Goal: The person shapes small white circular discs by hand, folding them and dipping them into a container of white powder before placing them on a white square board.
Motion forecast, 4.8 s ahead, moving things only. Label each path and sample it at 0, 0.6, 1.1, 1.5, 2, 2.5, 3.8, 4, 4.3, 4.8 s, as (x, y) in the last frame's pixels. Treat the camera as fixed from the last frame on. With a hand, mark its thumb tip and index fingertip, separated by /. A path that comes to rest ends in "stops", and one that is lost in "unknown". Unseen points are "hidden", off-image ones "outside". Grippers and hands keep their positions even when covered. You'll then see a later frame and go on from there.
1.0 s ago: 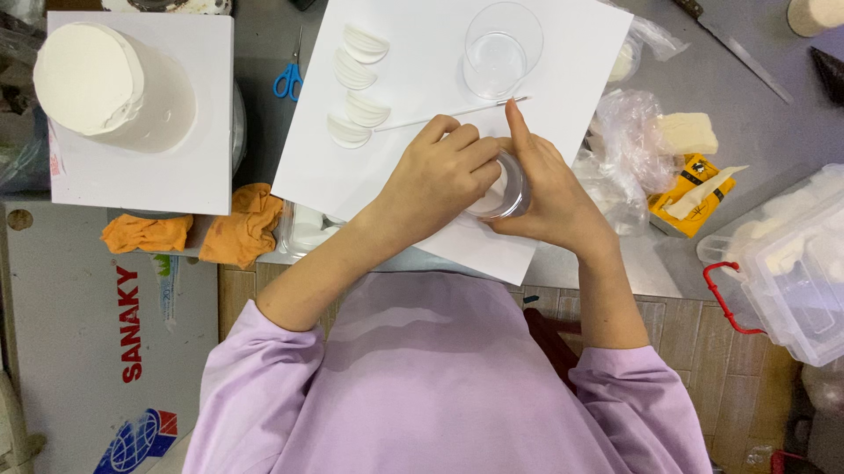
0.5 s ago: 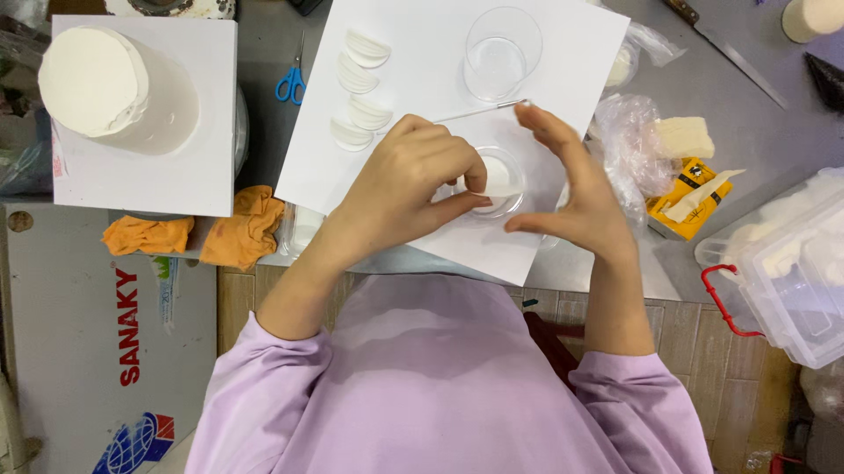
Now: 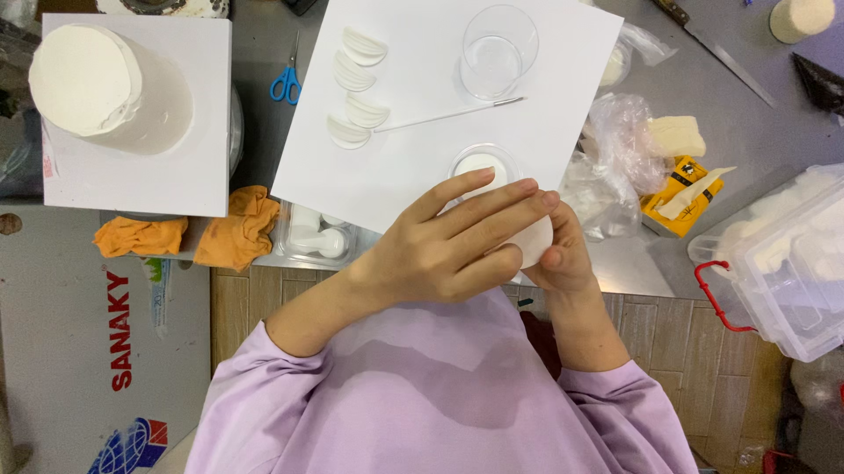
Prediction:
thin white circular disc: (531, 242) (526, 255) (524, 259) (527, 262) (525, 263) (524, 260) (516, 271) stops
left hand: (507, 236)/(479, 260) (518, 290)/(486, 261) (520, 299)/(487, 263) (515, 313)/(487, 264) (515, 316)/(491, 266) (517, 309)/(493, 268) (504, 308)/(491, 270) (500, 310)/(496, 272) (511, 315)/(493, 262) (511, 315)/(489, 270)
right hand: (558, 258)/(523, 199) (570, 273)/(509, 224) (548, 292)/(501, 225) (551, 291)/(513, 232) (563, 276)/(527, 241) (565, 260)/(531, 238) (548, 277)/(517, 245) (548, 279)/(522, 246) (552, 290)/(517, 246) (558, 274)/(519, 245)

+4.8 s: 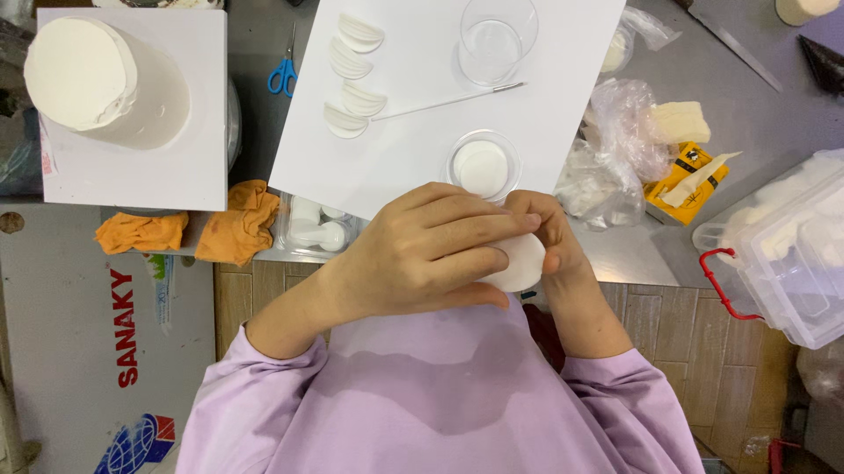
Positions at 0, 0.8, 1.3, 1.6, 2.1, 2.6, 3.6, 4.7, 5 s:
thin white circular disc: (520, 262) (519, 260) (516, 256) (513, 253) (515, 257) (513, 251) (508, 253) (489, 190) (486, 203)
left hand: (509, 307)/(486, 261) (512, 300)/(482, 264) (501, 295)/(488, 265) (508, 286)/(485, 256) (506, 287)/(483, 264) (510, 297)/(483, 260) (493, 263)/(472, 255) (460, 196)/(465, 186) (457, 200)/(447, 189)
right hand: (557, 265)/(518, 237) (554, 266)/(520, 232) (546, 262)/(518, 229) (541, 260)/(515, 223) (544, 260)/(516, 230) (543, 261)/(515, 222) (535, 265)/(504, 230) (478, 205)/(480, 194) (479, 213)/(483, 212)

